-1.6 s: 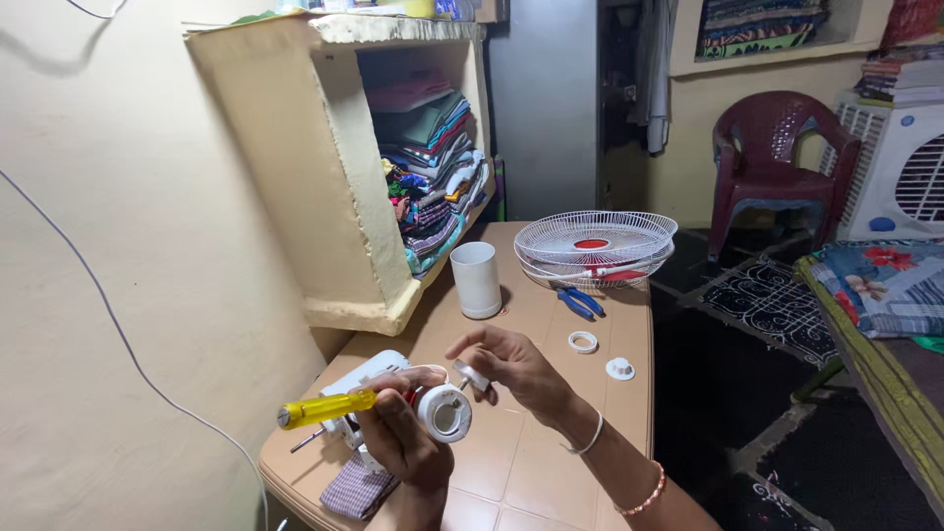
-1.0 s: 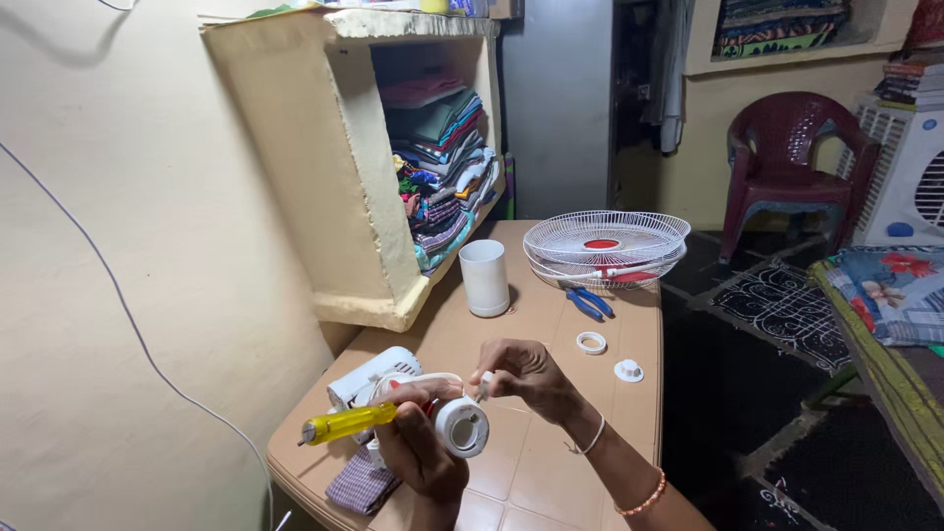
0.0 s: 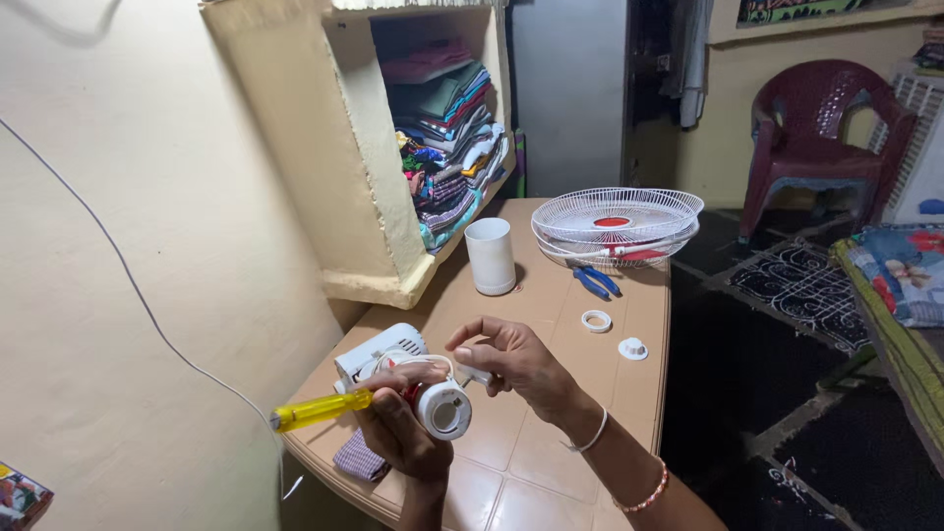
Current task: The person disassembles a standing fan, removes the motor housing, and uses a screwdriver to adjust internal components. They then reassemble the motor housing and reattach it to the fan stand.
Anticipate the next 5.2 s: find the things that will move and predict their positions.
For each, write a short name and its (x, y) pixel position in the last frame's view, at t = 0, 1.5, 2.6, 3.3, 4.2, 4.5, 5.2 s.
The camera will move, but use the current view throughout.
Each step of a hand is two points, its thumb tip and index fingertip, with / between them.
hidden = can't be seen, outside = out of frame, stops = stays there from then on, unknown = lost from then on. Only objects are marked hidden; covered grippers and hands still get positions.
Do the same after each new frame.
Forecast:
yellow-handled screwdriver: (327, 407) (308, 439) (310, 437) (318, 440) (331, 442) (326, 446) (336, 458)
white wing knob screw: (475, 373) (462, 399) (465, 401) (469, 397) (468, 394) (473, 402) (482, 412)
left hand: (380, 395)/(399, 379) (365, 423)/(383, 406) (364, 422)/(386, 404) (373, 423)/(392, 408) (382, 424)/(402, 408) (378, 430)/(396, 412) (386, 440)/(404, 418)
right hand: (467, 350)/(457, 351) (471, 412)/(458, 391) (472, 412)/(457, 381) (489, 402)/(468, 377) (474, 389)/(466, 380) (454, 381)/(459, 385) (460, 393)/(449, 377)

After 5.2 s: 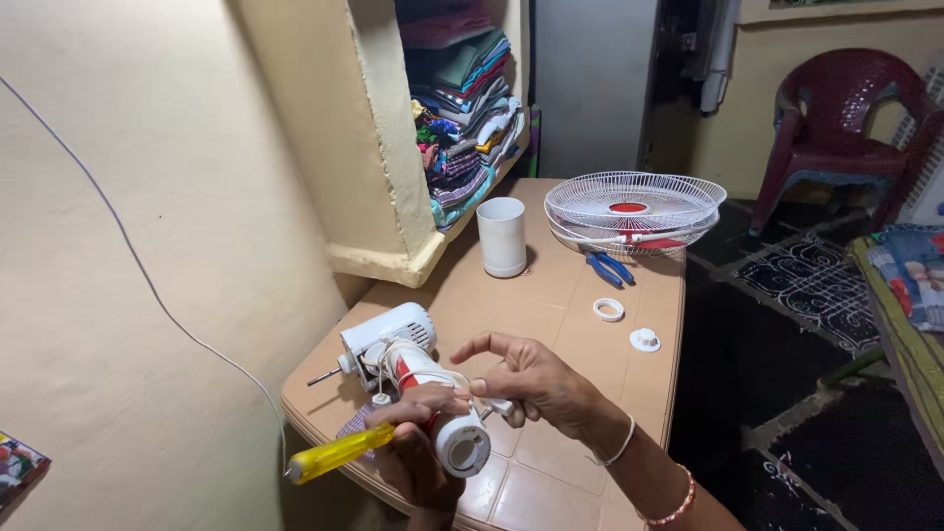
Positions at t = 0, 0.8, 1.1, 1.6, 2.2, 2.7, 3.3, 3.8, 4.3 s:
yellow-handled screwdriver: (347, 450) (338, 419) (313, 373) (333, 391) (347, 400) (341, 423) (329, 437) (412, 317) (448, 244)
white and red fan motor assembly: (409, 364) (408, 363) (408, 352) (403, 364) (395, 370) (398, 375) (407, 373) (398, 352) (418, 328)
white wing knob screw: (499, 406) (495, 389) (477, 353) (488, 372) (495, 376) (494, 391) (473, 403) (507, 301) (523, 249)
left hand: (400, 434)/(418, 409) (390, 407)/(413, 389) (376, 368)/(399, 352) (388, 389)/(405, 368) (398, 396)/(421, 373) (391, 411)/(413, 389) (386, 420)/(408, 399) (451, 319)/(466, 313) (477, 257)/(483, 252)
right hand: (477, 385)/(465, 366) (503, 371)/(474, 367) (492, 356)/(471, 342) (502, 364)/(473, 358) (502, 358)/(474, 356) (503, 395)/(488, 381) (471, 389)/(485, 397) (518, 302)/(506, 304) (542, 273)/(526, 248)

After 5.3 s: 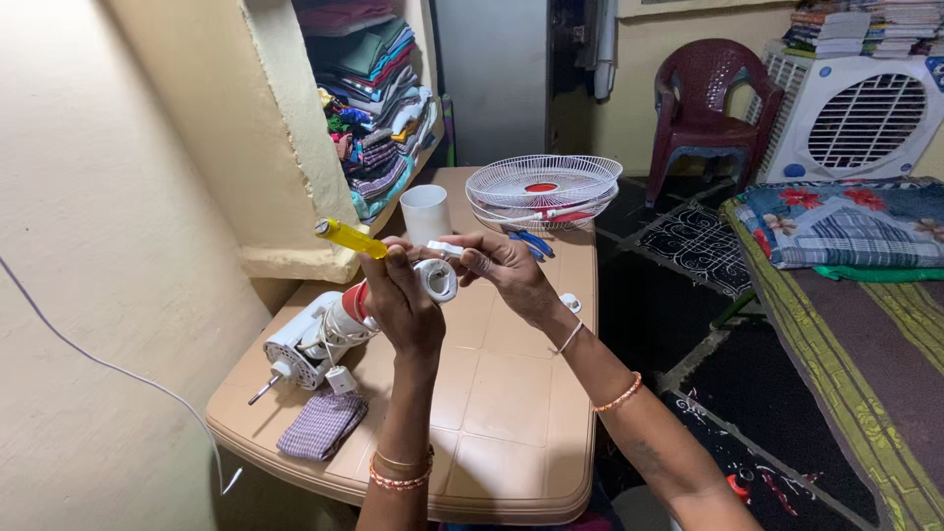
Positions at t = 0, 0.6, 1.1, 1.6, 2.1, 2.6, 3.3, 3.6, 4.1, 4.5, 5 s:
yellow-handled screwdriver: (356, 240) (427, 226) (502, 248) (498, 250) (499, 244) (490, 251) (485, 248) (557, 229) (472, 281) (451, 272) (477, 302)
white and red fan motor assembly: (345, 314) (356, 311) (347, 311) (341, 312) (337, 316) (336, 314) (333, 319) (333, 316) (322, 328) (315, 329) (317, 338)
white wing knob screw: (445, 249) (438, 253) (438, 253) (438, 253) (438, 253) (438, 253) (438, 253) (438, 253) (434, 288) (422, 288) (431, 313)
left hand: (396, 250)/(402, 244) (419, 253)/(421, 241) (406, 255)/(428, 259) (391, 258)/(424, 264) (384, 260)/(418, 267) (395, 260)/(424, 266) (388, 269)/(422, 276) (386, 274)/(418, 281) (365, 308)/(398, 295) (468, 380)/(388, 308) (453, 358)/(408, 319)
right hand: (468, 255)/(446, 243) (421, 250)/(404, 210) (487, 259)/(487, 236) (479, 261)/(480, 246) (481, 252)/(476, 240) (467, 263)/(471, 247) (471, 257)/(467, 246) (528, 244)/(520, 236) (453, 301)/(439, 288) (432, 290)/(425, 285) (458, 328)/(431, 299)

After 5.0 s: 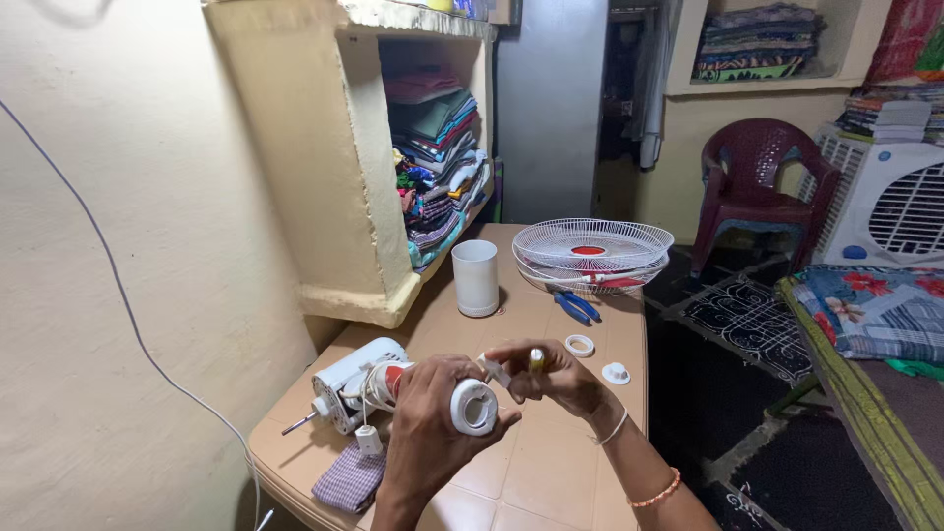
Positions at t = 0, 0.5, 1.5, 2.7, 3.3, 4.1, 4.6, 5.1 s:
yellow-handled screwdriver: (535, 363) (524, 351) (531, 361) (588, 395) (587, 383) (577, 366) (576, 368) (578, 374)
white and red fan motor assembly: (385, 385) (390, 382) (390, 374) (396, 386) (415, 372) (423, 365) stops
white wing knob screw: (496, 372) (500, 371) (494, 370) (543, 336) stops
left hand: (513, 419)/(472, 375) (516, 427)/(477, 374) (529, 433)/(461, 381) (496, 435)/(422, 402) (549, 420)/(521, 313) (548, 406)/(522, 321) stops
right hand: (516, 387)/(489, 356) (510, 375)/(494, 368) (507, 357)/(488, 366) (579, 408)/(576, 382) (587, 396)/(618, 382) (561, 378)/(588, 359) (564, 380)/(590, 360) (566, 386)/(592, 365)

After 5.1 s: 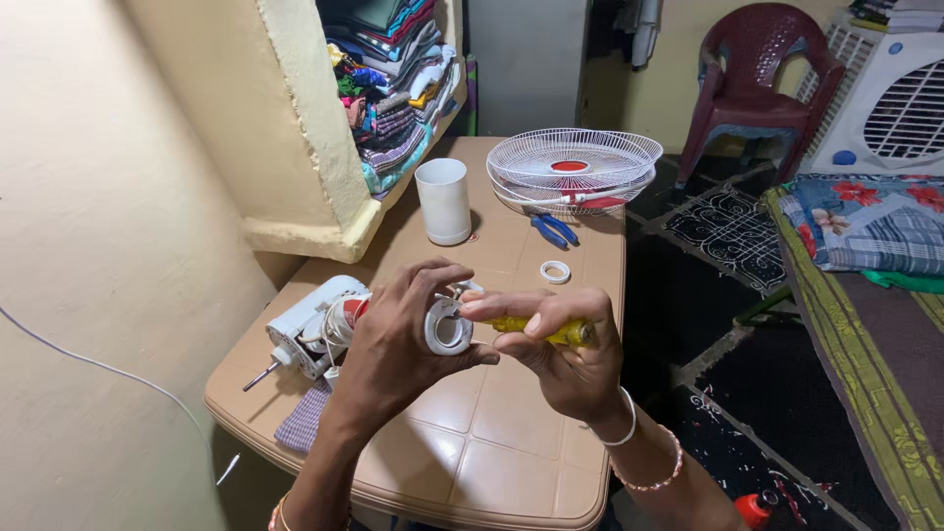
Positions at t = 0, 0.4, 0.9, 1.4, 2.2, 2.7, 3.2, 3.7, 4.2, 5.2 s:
yellow-handled screwdriver: (525, 324) (522, 326) (521, 327) (531, 342) (485, 392) (504, 391) stops
white and red fan motor assembly: (345, 317) (344, 318) (343, 319) (343, 321) (331, 329) (330, 333) (322, 341) (321, 345) (298, 348) (291, 354)
white wing knob screw: (472, 288) (472, 288) (472, 288) (472, 288) (472, 288) (445, 322) (428, 353) (432, 361) (392, 351) (375, 359)
left hand: (492, 359)/(459, 269) (492, 359)/(461, 275) (491, 360)/(462, 275) (487, 360)/(466, 288) (477, 375)/(418, 283) (476, 400)/(405, 318) (478, 425)/(407, 342) (478, 402)/(413, 331) (449, 386)/(384, 328) (446, 376)/(372, 325)
right hand: (505, 343)/(537, 319) (505, 341)/(535, 317) (504, 343)/(535, 319) (504, 350)/(534, 331) (481, 400)/(467, 380) (447, 328)/(425, 293) (475, 362)/(447, 331) (431, 320)/(406, 293) (447, 343)/(420, 311) (459, 322)/(428, 294)

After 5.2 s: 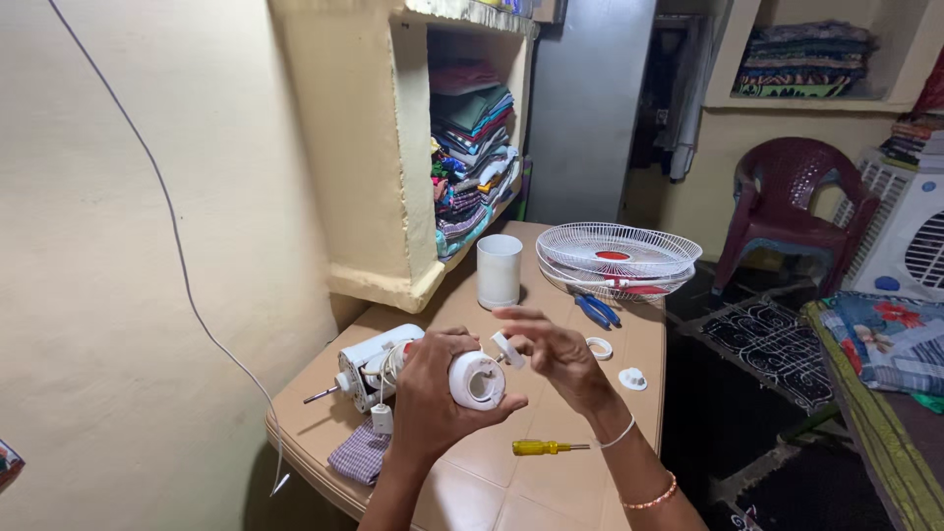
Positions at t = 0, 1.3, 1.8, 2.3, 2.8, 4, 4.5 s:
white and red fan motor assembly: (401, 361) (403, 362) (403, 367) (406, 363) (408, 361) (431, 372) (435, 369)
white wing knob screw: (506, 350) (512, 322) (517, 327) (524, 332) (530, 337) (564, 386) (564, 384)
left hand: (521, 400)/(468, 347) (525, 363)/(475, 322) (527, 359)/(477, 321) (537, 376)/(487, 336) (532, 372)/(484, 330) (546, 444)/(499, 388) (547, 445)/(498, 390)
right hand: (535, 357)/(508, 333) (516, 312)/(503, 307) (532, 329)/(506, 306) (523, 321)/(509, 323) (540, 332)/(516, 322) (531, 407)/(519, 385) (545, 386)/(525, 370)

